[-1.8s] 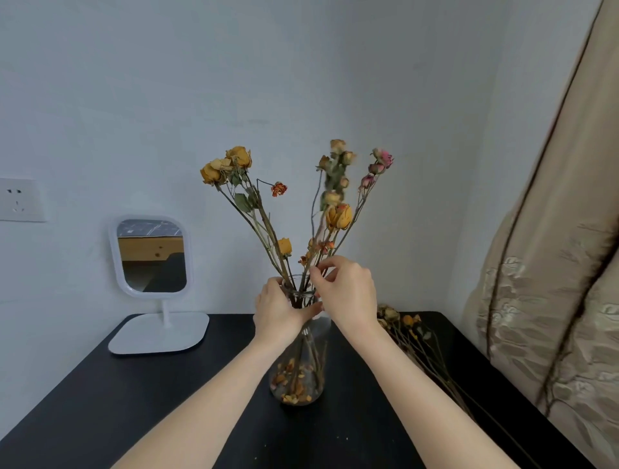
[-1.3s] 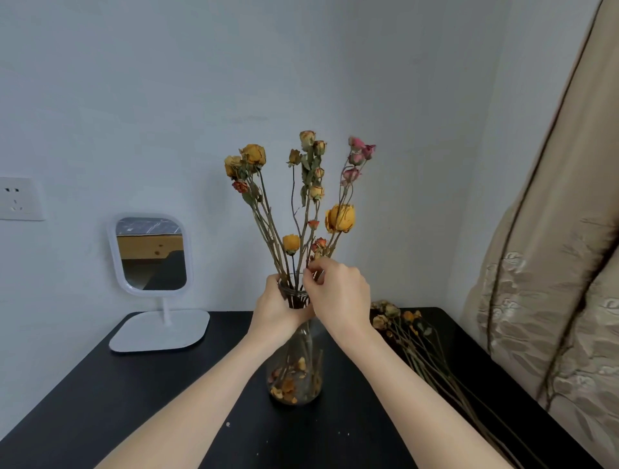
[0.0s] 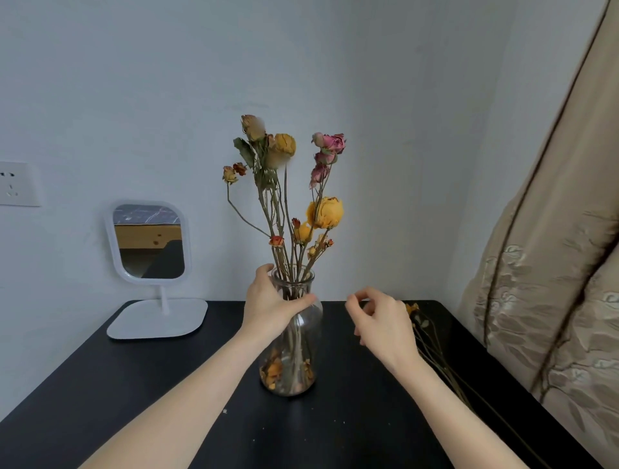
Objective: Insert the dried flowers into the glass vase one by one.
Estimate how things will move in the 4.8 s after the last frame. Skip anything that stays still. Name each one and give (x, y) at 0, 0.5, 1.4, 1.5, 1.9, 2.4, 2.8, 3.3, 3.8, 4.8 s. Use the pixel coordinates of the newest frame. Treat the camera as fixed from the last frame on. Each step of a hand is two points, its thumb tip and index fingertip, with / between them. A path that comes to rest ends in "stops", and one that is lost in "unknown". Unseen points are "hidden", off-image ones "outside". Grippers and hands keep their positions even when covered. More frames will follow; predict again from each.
tall spray of small orange dried roses: hidden hidden hidden hidden (484, 410) (484, 410) (484, 410) (472, 393) (458, 376) (315, 118)
long thin stem with one small orange rose: hidden hidden hidden hidden hidden (458, 384) (457, 378) (477, 359) (480, 335) (414, 293)
left hand: (317, 294)/(280, 263) (312, 303)/(277, 266) (285, 335)/(265, 314) (315, 364)/(312, 347) (409, 371)/(408, 377) (420, 356)/(400, 351) (426, 351)/(424, 359) (455, 370)/(440, 371) (440, 339)/(442, 350) (302, 159)/(312, 168)
right hand: (348, 292)/(349, 301) (380, 301)/(373, 310) (422, 315)/(412, 323) (439, 322)/(430, 331) (458, 366)/(462, 375) (454, 365)/(458, 376) (451, 365)/(458, 382) (469, 348)/(470, 362) (473, 329)/(471, 340) (412, 291)/(408, 301)

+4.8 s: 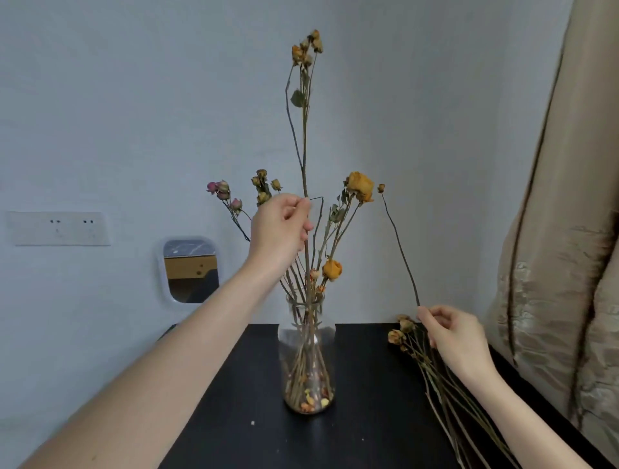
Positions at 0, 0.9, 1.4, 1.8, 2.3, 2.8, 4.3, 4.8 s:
tall spray of small orange dried roses: (305, 169) (276, 171) (302, 209) (312, 241) (308, 259) (276, 262) stops
long thin stem with one small orange rose: (421, 309) (405, 311) (402, 311) (402, 311) (404, 303) (437, 196) (315, 244) (300, 247)
left hand: (305, 197)/(313, 204) (279, 167)/(283, 177) (309, 177)/(303, 180) (324, 213)/(316, 208) (317, 230)/(301, 233) (291, 328)/(269, 313) (314, 320)/(302, 295) (315, 318)/(301, 294)
right hand: (419, 308)/(416, 318) (405, 309)/(402, 319) (402, 308)/(399, 320) (401, 308)/(398, 320) (404, 298)/(401, 310) (407, 227)/(398, 238) (301, 230)/(307, 232) (289, 227)/(296, 232)

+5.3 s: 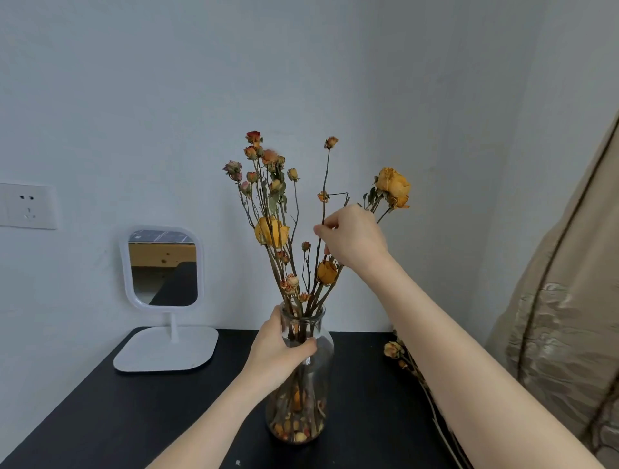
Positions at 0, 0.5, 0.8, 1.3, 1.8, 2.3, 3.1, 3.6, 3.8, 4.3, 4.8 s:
long thin stem with one small orange rose: (318, 251) (322, 251) (312, 255) (315, 266) stops
short stem with dark red rosebud: hidden hidden hidden hidden (478, 442) (478, 442) (469, 442) (448, 429) (443, 427) (390, 444) (391, 435)
long-stemmed pale green dried rose: hidden hidden hidden hidden outside outside outside outside outside outside (476, 439)
long-stemmed tan yellow dried rose: hidden hidden hidden hidden (493, 456) (513, 467) (547, 454) (551, 461) (555, 465) outside outside
left hand: (320, 335)/(304, 307) (319, 336)/(305, 309) (319, 334)/(305, 307) (293, 371)/(278, 354) (425, 437)/(419, 423) (463, 405)/(452, 427) (453, 403)/(442, 406) (434, 395)/(427, 398) (426, 396)/(424, 402) (391, 410)/(390, 417) (392, 397)/(394, 399)
right hand: (318, 220)/(320, 234) (322, 227)/(324, 241) (319, 231)/(320, 237) (363, 284)/(362, 292) (491, 411)/(490, 420) (477, 417)/(483, 427) (473, 410)/(481, 421) (470, 422)/(480, 432) (473, 419)/(480, 427) (429, 437)/(438, 441) (446, 399)/(445, 405)

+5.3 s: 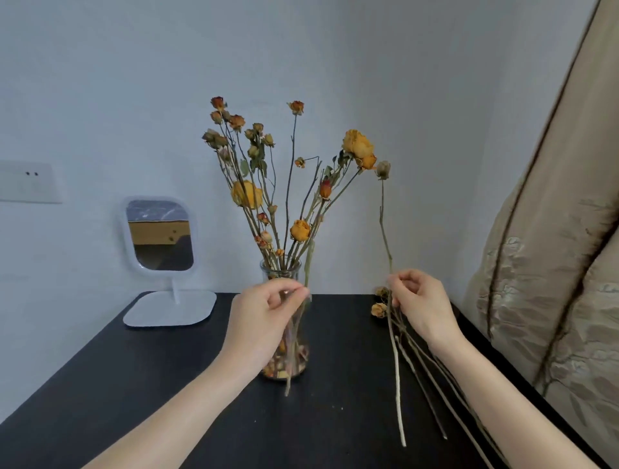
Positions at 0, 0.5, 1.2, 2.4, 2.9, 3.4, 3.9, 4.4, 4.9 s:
short stem with dark red rosebud: (306, 285) (285, 168) (276, 173) (285, 265) (269, 281) stops
long-stemmed pale green dried rose: (390, 302) (371, 291) (369, 292) (361, 301) (363, 298) (393, 141) (392, 78) (313, 128) (287, 175)
left hand: (306, 287)/(312, 285) (281, 171)/(284, 166) (273, 174)/(278, 169) (303, 215)/(297, 227) (298, 219)/(284, 208) (305, 279)/(283, 262) (294, 281)/(278, 261) stops
right hand: (390, 275)/(386, 284) (372, 263)/(367, 274) (369, 269)/(366, 278) (360, 278)/(358, 282) (363, 275)/(360, 280) (376, 166)/(370, 179) (386, 95)/(378, 106) (314, 136)/(309, 152) (286, 180)/(283, 190)

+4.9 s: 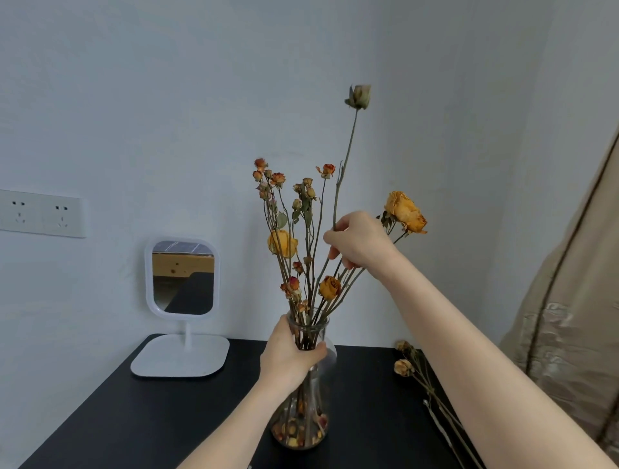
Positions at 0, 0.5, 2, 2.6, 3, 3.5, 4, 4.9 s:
long-stemmed pale green dried rose: (334, 232) (318, 277) (312, 279) stops
short twig with tiny orange bud: (445, 435) (445, 435) (445, 435) (456, 453) (452, 454) (418, 449) (403, 421) (315, 283)
long-stemmed tan yellow dried rose: (453, 418) (453, 418) (453, 418) (490, 460) (498, 448) (503, 438) (496, 427) (453, 406)
left hand: (327, 342)/(307, 314) (328, 344)/(308, 316) (422, 440)/(417, 439) (444, 417)/(433, 429) (441, 417)/(434, 428) (421, 413)/(413, 421) (400, 391)/(405, 396) (311, 266)/(313, 266)
right hand: (329, 235)/(327, 245) (317, 250)/(322, 263) (488, 422)/(490, 429) (464, 428)/(469, 434) (471, 415)/(473, 426) (480, 401)/(478, 412) (472, 376)/(468, 385) (434, 354)/(429, 365)

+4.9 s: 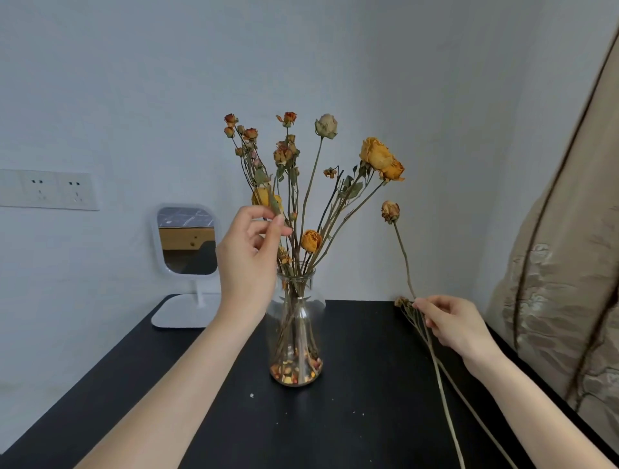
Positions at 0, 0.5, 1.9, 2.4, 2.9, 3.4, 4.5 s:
short twig with tiny orange bud: (282, 227) (295, 259) hidden hidden hidden hidden hidden
long-stemmed tan yellow dried rose: (429, 340) (421, 339) (404, 171) (385, 97) (306, 195) (298, 219) (294, 249)
left hand: (281, 213)/(281, 212) (294, 233)/(292, 229) (320, 284)/(299, 263) (318, 279)/(281, 267) stops
right hand: (415, 297)/(410, 307) (406, 301)/(402, 308) (407, 173)/(398, 186) (390, 102)/(382, 111) (314, 180)/(312, 194) (301, 202)/(308, 215) (303, 219)/(304, 221)

